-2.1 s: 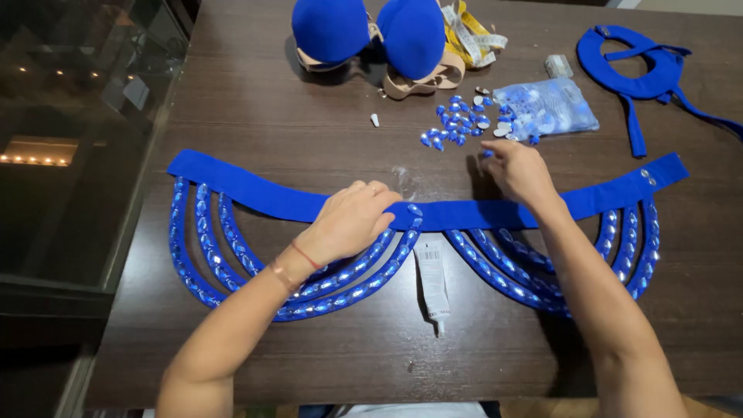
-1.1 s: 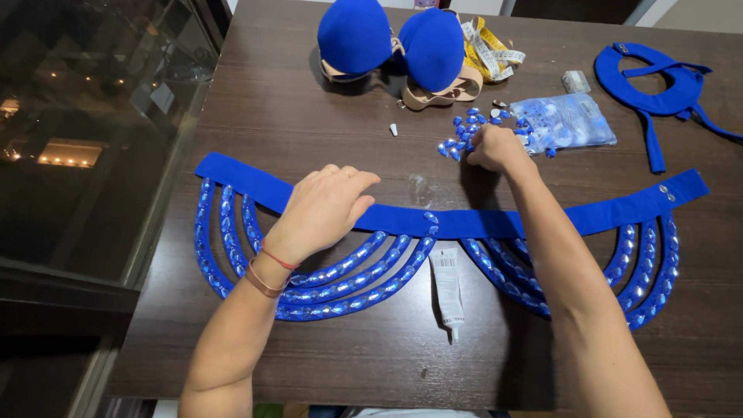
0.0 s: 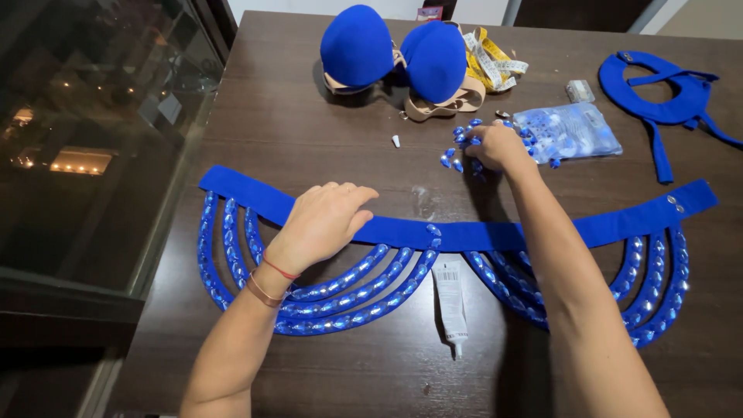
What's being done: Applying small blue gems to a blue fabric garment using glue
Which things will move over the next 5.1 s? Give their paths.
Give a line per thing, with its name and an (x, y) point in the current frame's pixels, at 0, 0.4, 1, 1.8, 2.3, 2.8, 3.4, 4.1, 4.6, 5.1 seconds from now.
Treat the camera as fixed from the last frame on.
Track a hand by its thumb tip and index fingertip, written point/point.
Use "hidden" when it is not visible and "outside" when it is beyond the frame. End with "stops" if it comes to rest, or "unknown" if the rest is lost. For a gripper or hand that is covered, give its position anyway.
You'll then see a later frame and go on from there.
blue teardrop gem: hidden hidden hidden (442, 192) (424, 209) (420, 223) (415, 237) (424, 240) stops
left hand: (369, 215)/(370, 195) (368, 216)/(370, 196) (368, 214)/(368, 195) (419, 210)/(419, 198) (421, 216)/(422, 206) (413, 231)/(417, 223) (412, 237)/(416, 232) (420, 239)/(423, 234) (420, 237)/(422, 231) (455, 316)/(457, 323)
right hand: (463, 150)/(465, 135) (478, 154)/(476, 142) (513, 161)/(510, 146) (446, 202)/(443, 186) (439, 213)/(426, 211) (495, 244)/(491, 240) (511, 262)/(509, 257) (507, 265)/(504, 261) (501, 265)/(500, 259) (465, 323)/(463, 318)

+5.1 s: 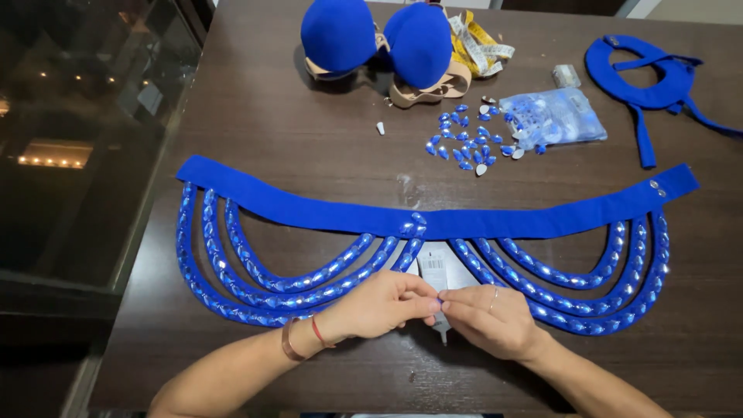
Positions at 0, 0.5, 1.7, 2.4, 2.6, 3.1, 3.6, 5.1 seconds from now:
blue teardrop gem: (440, 300) (407, 216) stops
left hand: (438, 305)/(440, 312) (406, 215)/(407, 213) (400, 216)/(405, 214) (399, 217)/(405, 207) (397, 217)/(402, 209) (397, 217)/(402, 210) (398, 220)/(402, 210) (396, 230)/(403, 215)
right hand: (447, 312)/(446, 307) (471, 275)/(467, 271) (417, 284)/(420, 260) (435, 230)/(426, 218) (423, 216)/(425, 212) (419, 219)/(421, 218) (434, 220)/(433, 215) (439, 230)/(434, 222)

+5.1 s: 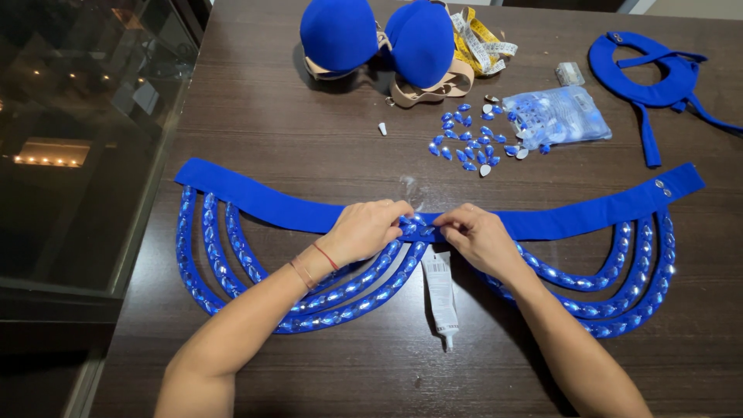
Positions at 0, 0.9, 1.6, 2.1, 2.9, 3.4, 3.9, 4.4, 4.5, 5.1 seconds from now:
left hand: (399, 233)/(406, 217) (403, 233)/(410, 220) (404, 234)/(410, 230) (400, 230)/(406, 215) (407, 234)/(410, 231) (393, 216)/(398, 204) (399, 223)/(400, 217) (400, 221)/(399, 215) (400, 221)/(401, 215) (374, 203)/(380, 189)
right hand: (442, 232)/(437, 224) (434, 236)/(430, 226) (432, 242)/(424, 233) (439, 237)/(432, 229) (431, 240)/(426, 234) (441, 218)/(430, 210) (437, 227)/(423, 223) (436, 232)/(423, 225) (435, 231)/(424, 223) (486, 179)/(477, 170)

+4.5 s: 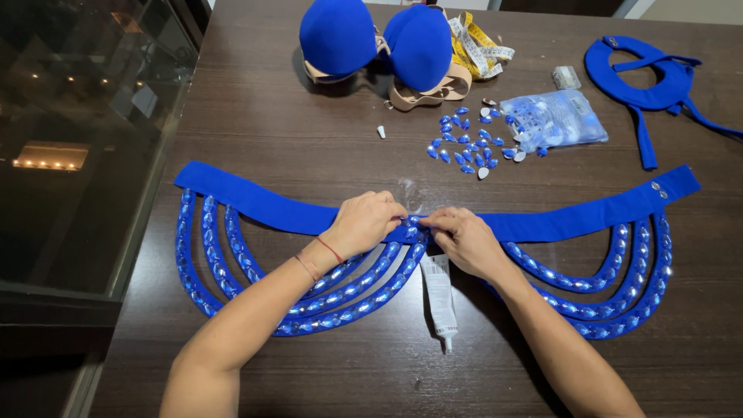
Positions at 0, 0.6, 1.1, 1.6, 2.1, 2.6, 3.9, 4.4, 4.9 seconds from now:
blue teardrop gem: (483, 173) (482, 176) (444, 184) (413, 201) (391, 231) (396, 230) stops
left hand: (399, 223)/(399, 218) (374, 206)/(379, 192) (406, 206)/(411, 191) (412, 212)/(406, 202) (391, 234)/(381, 230) (392, 232)/(387, 228) (386, 218)/(383, 217) (318, 197)/(318, 195) (301, 190)/(307, 187)
right hand: (434, 233)/(423, 225) (485, 181)/(475, 172) (451, 187)/(451, 163) (413, 205)/(423, 181) (456, 213)/(467, 194) (470, 228)/(482, 202) (479, 221)/(493, 194) (452, 167)/(448, 141) (449, 165)/(449, 155)

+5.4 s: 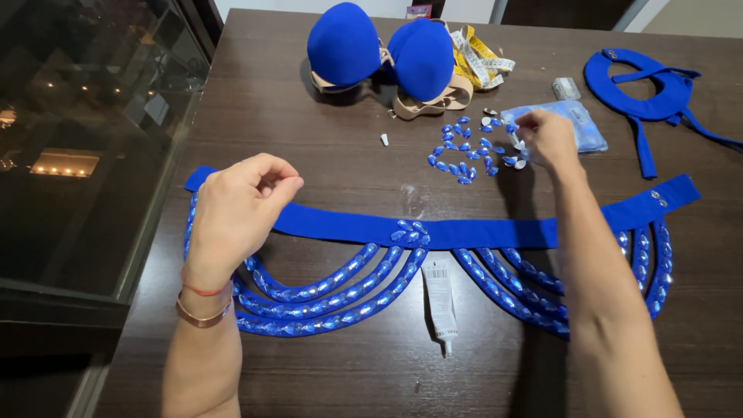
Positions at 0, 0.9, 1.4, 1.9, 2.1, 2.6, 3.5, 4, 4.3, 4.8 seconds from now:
blue teardrop gem: hidden (480, 149) (399, 193) (392, 197) (390, 196) (390, 200) (395, 204) (437, 220) (451, 222) (459, 233)
blue teardrop gem: hidden hidden hidden hidden (460, 206) (445, 229) stops
left hand: (293, 185)/(295, 183) (361, 187)/(364, 183) (401, 202)/(398, 184) (395, 205)/(394, 188) (390, 205)/(390, 186) (391, 210)/(390, 186) (394, 213)/(395, 193) (435, 224)/(429, 185) (447, 224)/(438, 185) (415, 213)/(405, 183)
right hand: (516, 132)/(517, 122) (483, 160)/(480, 150) (403, 199)/(405, 187) (434, 208)/(437, 195) (466, 208)/(466, 199) (449, 238)/(445, 221) (450, 232)/(445, 218) (440, 226)/(439, 215) (454, 229)/(455, 215) (463, 241)/(463, 230)

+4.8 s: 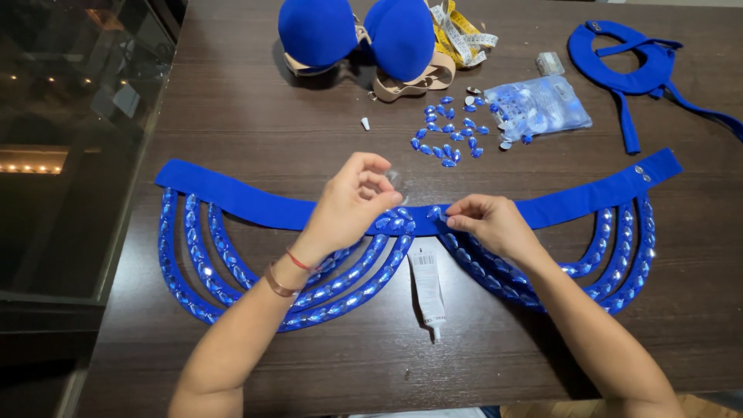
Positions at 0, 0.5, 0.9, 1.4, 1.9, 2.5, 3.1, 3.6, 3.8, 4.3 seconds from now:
left hand: (397, 198)/(386, 168) (383, 183)/(369, 154) (379, 181)/(365, 151) (377, 178)/(361, 148) (372, 175)/(357, 145) (368, 173)/(353, 144) stops
right hand: (448, 224)/(449, 213) (443, 229)/(442, 221) (447, 214)/(447, 211) (439, 230)/(444, 227) (447, 221)/(450, 222) (434, 213)/(428, 207) (438, 214)/(434, 209) stops

